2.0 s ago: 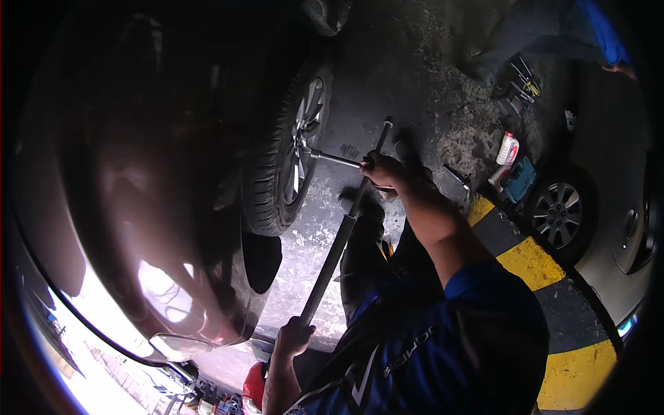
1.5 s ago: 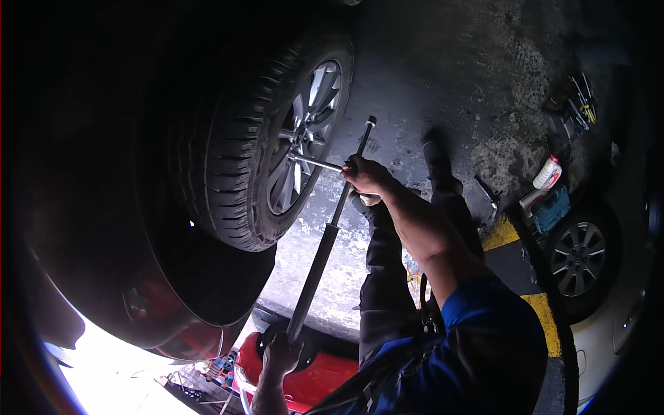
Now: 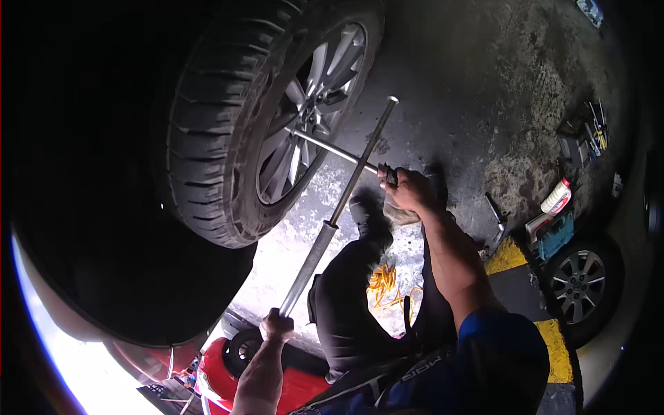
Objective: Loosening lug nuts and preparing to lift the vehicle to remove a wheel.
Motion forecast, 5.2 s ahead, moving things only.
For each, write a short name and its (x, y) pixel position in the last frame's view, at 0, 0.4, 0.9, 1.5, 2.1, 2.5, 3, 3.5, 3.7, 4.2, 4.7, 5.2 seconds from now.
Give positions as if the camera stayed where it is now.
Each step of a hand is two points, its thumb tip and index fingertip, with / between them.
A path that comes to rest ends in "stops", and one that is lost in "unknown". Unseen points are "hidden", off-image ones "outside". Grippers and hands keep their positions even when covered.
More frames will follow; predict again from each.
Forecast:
steel cross lug wrench: (362, 163) (364, 160) (375, 151) (363, 166) (362, 166) (352, 172) (371, 171) (369, 150) (369, 149) (367, 153) (369, 150) (388, 155)
metal extension pipe: (306, 272) (309, 263) (329, 225) (299, 274) (288, 286) (278, 287) (309, 271) (300, 260) (297, 262) (306, 255) (314, 245) (324, 240)
dirty rag: (399, 212) (399, 210) (401, 211) (397, 211) (388, 214) (382, 217) (401, 213) (393, 194) (391, 193) (393, 195) (394, 190) (406, 202)
left hand: (285, 319)/(282, 317) (285, 311)/(282, 309) (318, 254)/(311, 252) (280, 332)/(267, 327) (252, 368)/(240, 349) (256, 345)/(247, 338) (291, 314)/(281, 311) (273, 334)/(255, 325) (270, 339)/(252, 328) (275, 311)/(271, 306) (290, 290)/(285, 288) (300, 278)/(293, 275)
right hand: (384, 187)/(398, 184) (387, 182)/(400, 179) (391, 184)/(405, 179) (381, 186)/(390, 180) (373, 187)/(377, 185) (375, 189)/(377, 187) (388, 185)/(395, 184) (380, 166)/(382, 164) (378, 168)/(382, 167) (380, 167)/(383, 166) (381, 161)/(381, 159) (394, 173)/(400, 167)

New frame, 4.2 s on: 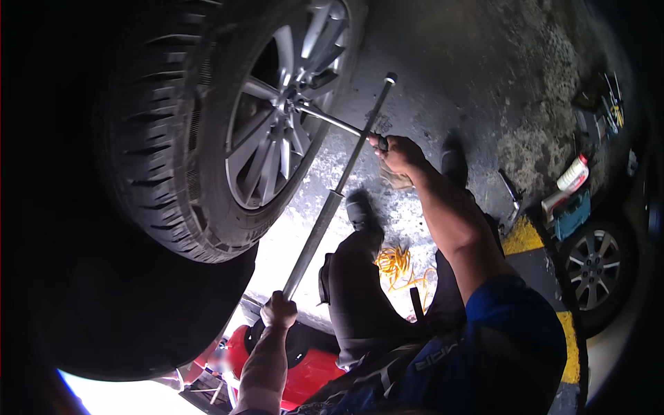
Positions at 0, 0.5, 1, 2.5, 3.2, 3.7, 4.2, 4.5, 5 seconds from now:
steel cross lug wrench: (364, 135) (366, 131) (388, 135) (367, 118) (375, 114) (387, 103) (386, 109) (377, 106) (363, 119)
metal extension pipe: (310, 247) (318, 234) (329, 227) (314, 228) (325, 223) (344, 188) (323, 235) (305, 265) (296, 264)
dirty rag: (396, 178) (397, 174) (410, 187) (398, 170) (402, 169) (411, 163) (419, 158) (411, 159) (401, 162)
left hand: (284, 307)/(279, 302) (298, 283)/(294, 280) (308, 268)/(301, 265) (296, 282)/(291, 275) (302, 272)/(299, 269) (337, 216)/(331, 214) (305, 291)/(295, 288) (292, 354)/(271, 346) (279, 326)/(270, 323)
right hand: (380, 149)/(384, 147) (380, 143)/(380, 140) (395, 157)/(402, 148) (383, 141)/(391, 131) (385, 138)/(395, 131) (390, 138)/(400, 129) (403, 124)/(408, 120) (387, 124)/(393, 126) (381, 127)/(383, 127)

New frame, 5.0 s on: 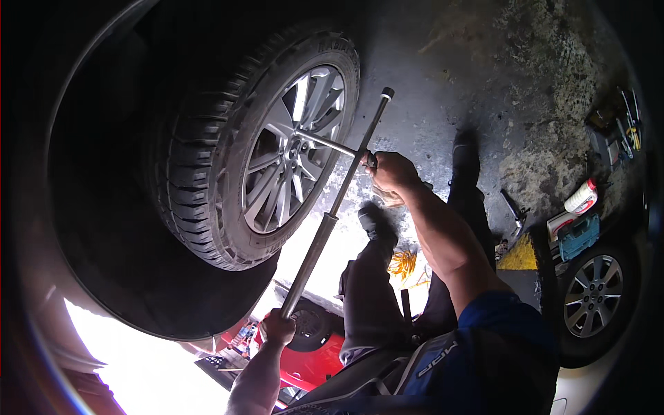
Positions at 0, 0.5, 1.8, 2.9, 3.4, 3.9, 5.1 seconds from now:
steel cross lug wrench: (359, 157) (380, 134) (378, 143) (493, 203) (612, 274) hidden hidden
metal extension pipe: (307, 268) (354, 211) (341, 232) (378, 228) (522, 236) hidden hidden
dirty rag: (388, 196) (398, 181) (391, 177) (485, 256) (576, 291) hidden hidden
left hand: (290, 314)/(284, 311) (348, 243)/(339, 241) (319, 274)/(317, 273) (337, 260)/(328, 252) (434, 257)/(419, 218) unknown
right hand: (371, 167)/(375, 165) (379, 154)/(387, 150) (375, 154)/(378, 154) (488, 224)/(495, 218) (603, 265)/(595, 262) unknown

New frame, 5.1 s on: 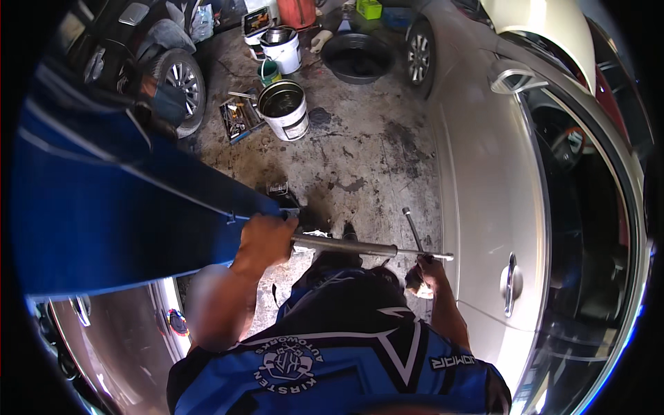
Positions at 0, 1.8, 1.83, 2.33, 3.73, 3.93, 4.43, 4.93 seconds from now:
steel cross lug wrench: (422, 253) (376, 18) (378, 17) (387, 24) (386, 64) (383, 62) (400, 72) (404, 71)
metal extension pipe: (337, 245) (311, 72) (315, 71) (341, 88) (340, 98) (344, 85) (370, 83) (374, 74)
dirty rag: (418, 282) (383, 45) (385, 43) (383, 41) (374, 80) (371, 75) (390, 81) (392, 76)
white bucket with oily interior: (284, 110) (284, 110) (284, 110) (284, 110) (289, 111) (284, 104) (285, 102) (295, 78)
left hand: (282, 242)/(286, 229) (272, 91)/(271, 85) (278, 90)/(277, 84) (313, 102)/(313, 98) (268, 107)/(266, 111) (276, 95)/(273, 98) (281, 98)/(276, 105) (292, 72)/(287, 77)
right hand: (417, 257)/(418, 264) (387, 25)/(389, 35) (388, 24)/(392, 32) (384, 24)/(387, 33) (380, 68)/(381, 70) (377, 64)/(378, 66) (391, 71)/(396, 77) (395, 68)/(399, 74)

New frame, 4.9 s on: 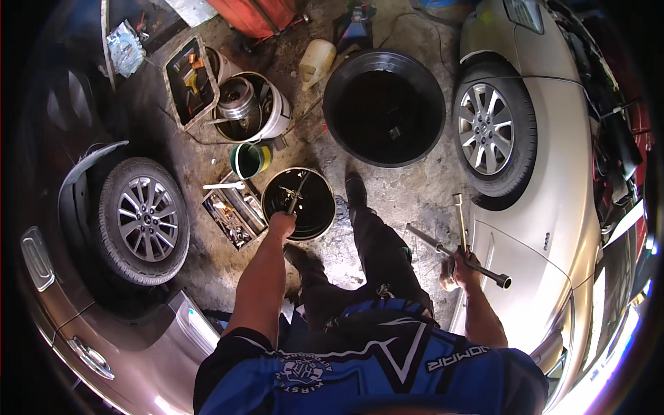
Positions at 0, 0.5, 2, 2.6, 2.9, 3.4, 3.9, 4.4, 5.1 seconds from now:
steel cross lug wrench: (466, 262) (465, 262) (365, 243) (304, 254) (269, 283) (252, 272) (234, 292) (201, 298) (174, 240)
metal extension pipe: (425, 239) (425, 249) (301, 253) (275, 261) (252, 282) (245, 279) (222, 290) (193, 285) (192, 282)
dirty rag: (448, 274) (446, 278) (365, 266) (309, 278) (276, 302) (258, 289) (238, 302) (213, 316) (177, 265)
white bucket with oily interior: (299, 204) (304, 144) (298, 145) stops
left hand: (296, 214)/(289, 219) (308, 149)/(301, 153) (148, 345)/(142, 355) (105, 364)/(100, 364) (134, 318)/(125, 310) (136, 308)/(128, 303) (133, 314)/(128, 304) (139, 314)/(132, 306) (186, 302)/(184, 298)
right hand: (457, 254)/(458, 254) (453, 255)/(454, 257) (351, 244)/(359, 237) (291, 257)/(303, 251) (257, 280)/(268, 274) (243, 273)/(252, 268) (226, 291)/(237, 288) (194, 296)/(203, 289) (156, 239)/(167, 234)

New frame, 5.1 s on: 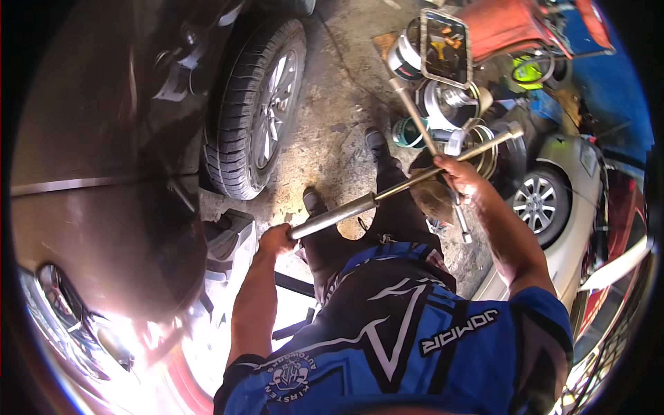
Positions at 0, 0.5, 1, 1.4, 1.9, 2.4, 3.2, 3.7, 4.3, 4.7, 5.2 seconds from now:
steel cross lug wrench: (440, 167) (340, 133) (310, 126) (303, 141) (307, 135) (314, 135) (311, 137) (300, 137) (300, 144) (311, 136) (314, 146)
metal extension pipe: (331, 218) (314, 228) (290, 218) (278, 238) (288, 228) (296, 213) (294, 213) (271, 238) (276, 244) (293, 220) (298, 234)
dirty rag: (434, 194) (388, 160) (351, 153) (346, 158) (348, 151) hidden hidden hidden hidden hidden (350, 160)
left hand: (299, 241)/(289, 234) (311, 268)/(298, 274) (299, 273)/(273, 264) (280, 278)/(269, 279) (284, 263)/(279, 265) (299, 235)/(291, 240) (298, 235)/(288, 238) (278, 278)/(268, 282) (277, 281)/(271, 282) (291, 245)/(286, 246) (300, 261)/(290, 264)
right hand: (432, 153)/(425, 154) (363, 141)/(372, 144) (329, 136)/(335, 142) (325, 140)/(329, 144) (327, 134)/(333, 136) (334, 135)/(342, 135) (331, 134)/(338, 134) (327, 136)/(331, 141) (326, 137)/(332, 141) (328, 135)/(333, 136) (333, 147)/(339, 145)

